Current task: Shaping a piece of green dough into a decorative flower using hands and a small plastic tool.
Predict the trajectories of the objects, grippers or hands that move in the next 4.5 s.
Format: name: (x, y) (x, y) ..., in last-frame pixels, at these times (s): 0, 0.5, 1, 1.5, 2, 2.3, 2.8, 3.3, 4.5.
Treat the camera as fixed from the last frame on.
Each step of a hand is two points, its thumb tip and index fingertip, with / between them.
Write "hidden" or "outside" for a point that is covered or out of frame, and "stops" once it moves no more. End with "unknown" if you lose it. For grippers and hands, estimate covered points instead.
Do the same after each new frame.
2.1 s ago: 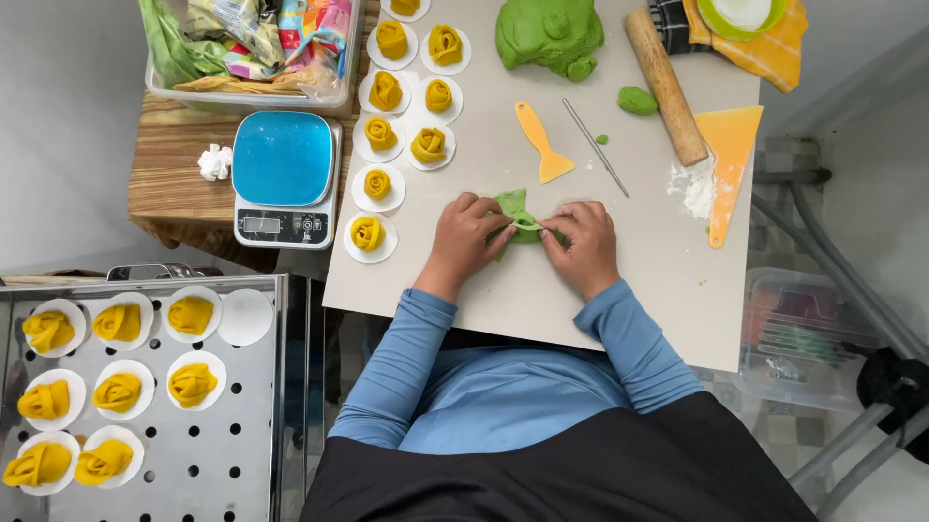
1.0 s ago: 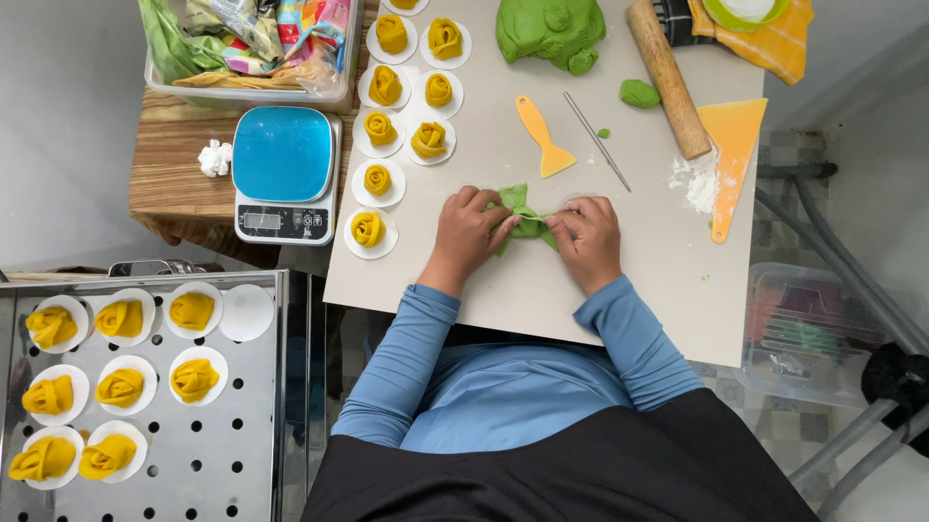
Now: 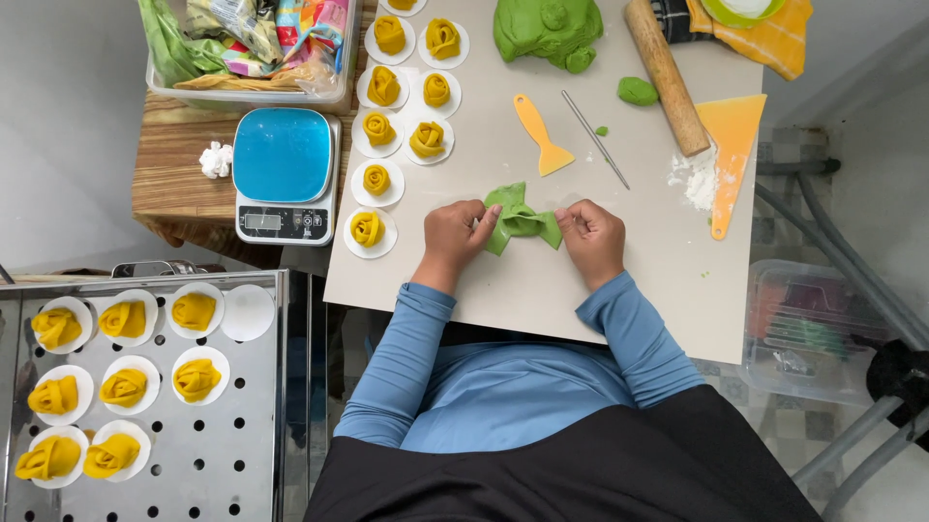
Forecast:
small orange plastic scraper: (540, 138) (540, 138) (540, 138) (540, 138) (540, 138) (540, 138) (537, 135) (562, 125) (527, 152)
left hand: (498, 208)/(481, 226) (497, 201)/(494, 206) (510, 218)/(504, 215) (498, 201)/(492, 186) (491, 204)/(496, 191) (490, 204)/(496, 191) (485, 202)/(490, 193) (482, 198)/(486, 191) (500, 206)/(490, 182)
right hand: (560, 210)/(567, 227) (559, 207)/(573, 214) (563, 199)/(563, 211) (562, 201)/(563, 212) (559, 203)/(562, 213) (558, 202)/(560, 211) (538, 170)/(556, 139) (551, 152)/(562, 140) (515, 163)/(521, 158)

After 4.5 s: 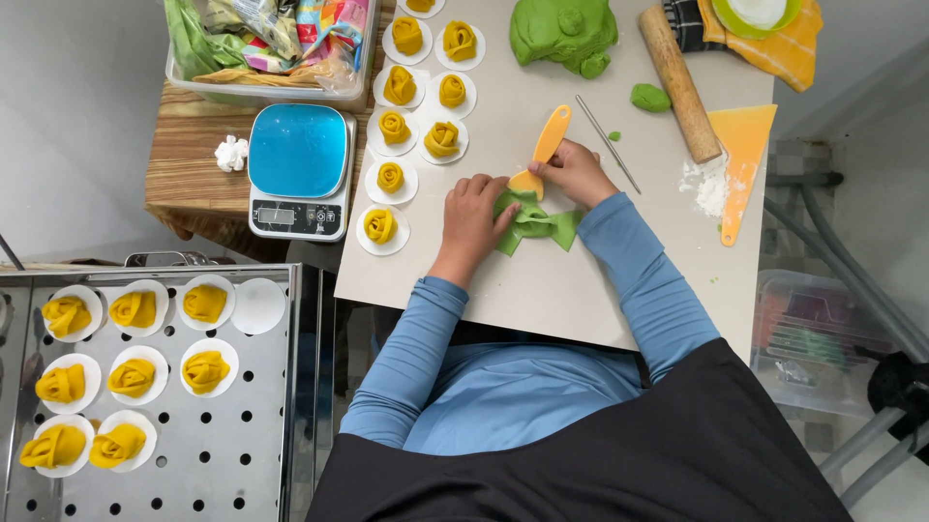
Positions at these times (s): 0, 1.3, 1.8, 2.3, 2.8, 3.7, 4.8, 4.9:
small orange plastic scraper: (543, 154) (553, 148) (560, 142) stops
left hand: (515, 206)/(506, 182) (513, 198)/(514, 192) (519, 200)/(521, 193) (513, 205)/(518, 200) (517, 206)/(522, 194) (515, 202)/(523, 183) (509, 220)/(514, 198) (511, 222)/(514, 199)
right hand: (531, 164)/(535, 159) (556, 153)/(592, 112) (526, 195)/(527, 192) (531, 194)/(537, 195) stops

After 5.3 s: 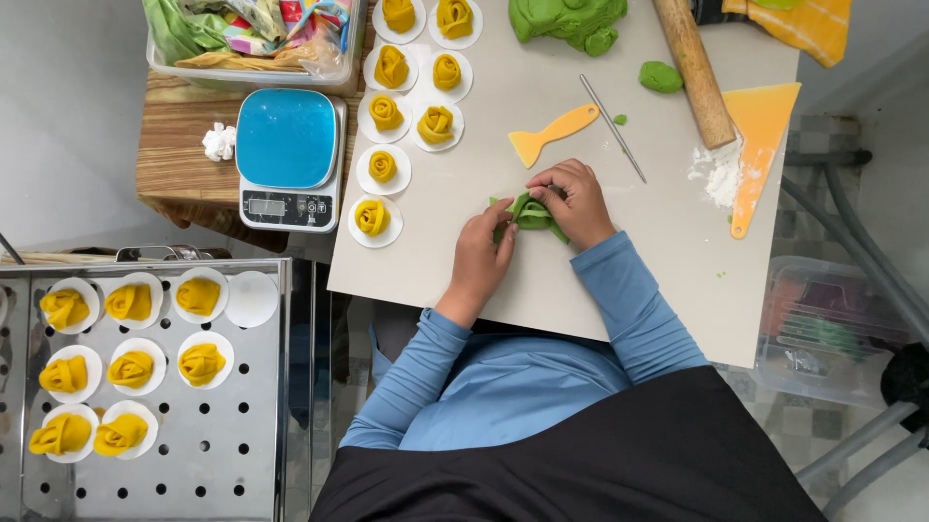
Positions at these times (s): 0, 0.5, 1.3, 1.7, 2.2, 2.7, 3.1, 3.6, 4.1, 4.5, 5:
left hand: (512, 226)/(510, 201) (531, 242)/(524, 205) (518, 229)/(518, 200) (518, 231)/(519, 200) (522, 237)/(520, 204) (528, 242)/(522, 205) (529, 244)/(523, 207) (534, 247)/(527, 212) (539, 256)/(529, 214) (544, 271)/(537, 220) (550, 280)/(541, 226)
right hand: (527, 190)/(530, 186) (530, 189)/(533, 187) (542, 198)/(547, 191) (542, 198)/(545, 186) (544, 203)/(545, 188) (551, 200)/(548, 184) (556, 202)/(546, 185) (560, 199)/(549, 184) (556, 199)/(549, 184) stops

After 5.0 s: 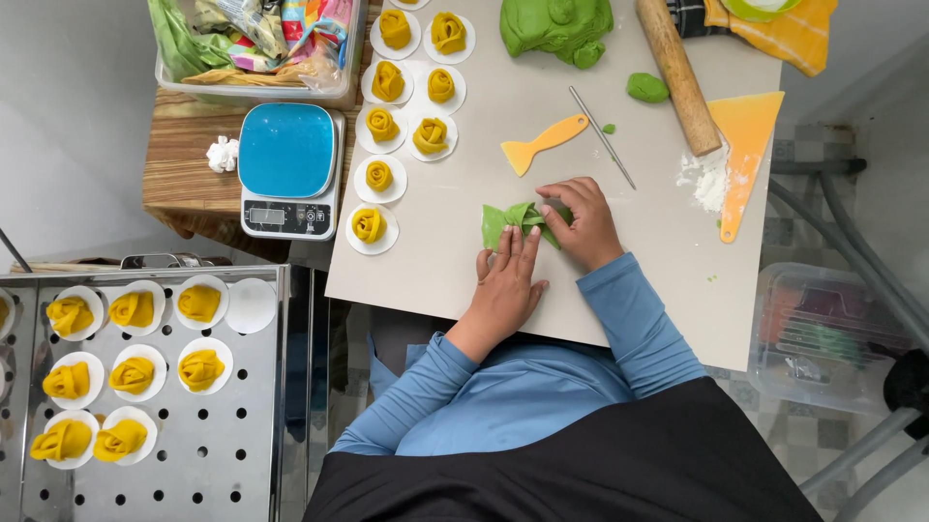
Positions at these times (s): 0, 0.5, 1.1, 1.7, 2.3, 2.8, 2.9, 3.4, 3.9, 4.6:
left hand: (544, 285)/(533, 231) (546, 290)/(538, 236) (549, 286)/(526, 224) (542, 261)/(506, 203) (540, 256)/(507, 212) (530, 246)/(507, 211) (528, 243)/(507, 211) (520, 237)/(506, 208) (516, 235)/(502, 204) (512, 233)/(504, 235)

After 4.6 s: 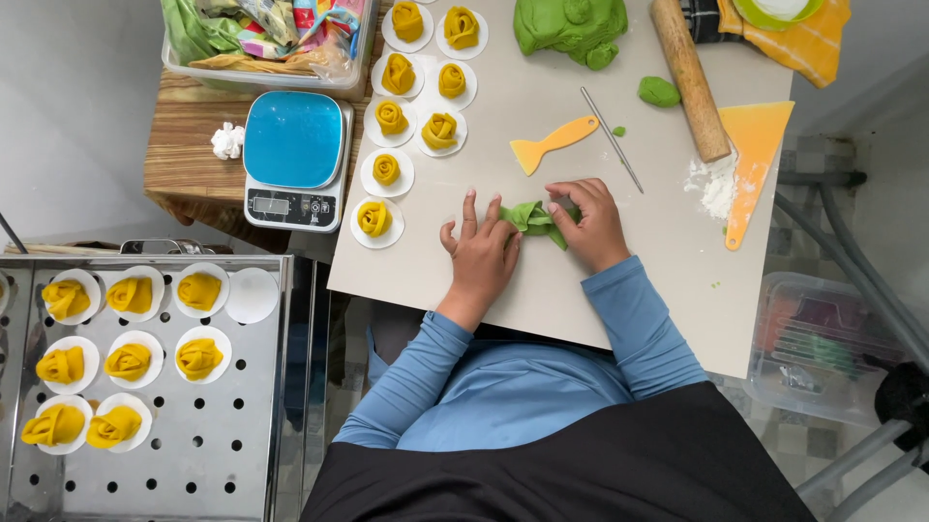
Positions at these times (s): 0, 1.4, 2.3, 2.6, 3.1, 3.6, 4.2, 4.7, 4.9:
left hand: (518, 232)/(510, 234) (519, 227)/(514, 228) (516, 231)/(503, 208) stops
right hand: (551, 204)/(547, 189) (544, 206)/(547, 213) (545, 204)/(548, 202) (545, 204)/(549, 202) unknown

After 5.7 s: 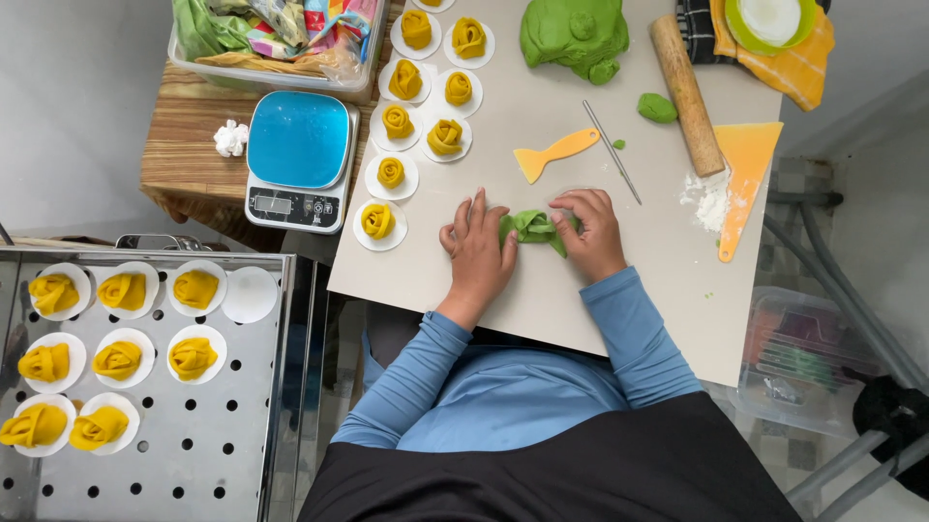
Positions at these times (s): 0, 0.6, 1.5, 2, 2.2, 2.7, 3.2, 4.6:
small orange plastic scraper: (553, 152) (553, 152) (553, 152) (553, 152) (559, 160) (607, 159) (611, 203) (596, 206)
right hand: (553, 212)/(551, 206) (569, 218)/(567, 211) (567, 218)/(576, 220) (570, 180)/(570, 153) (554, 161)/(558, 150) (598, 168)/(607, 144) (600, 201)/(601, 202) (564, 222)/(568, 225)

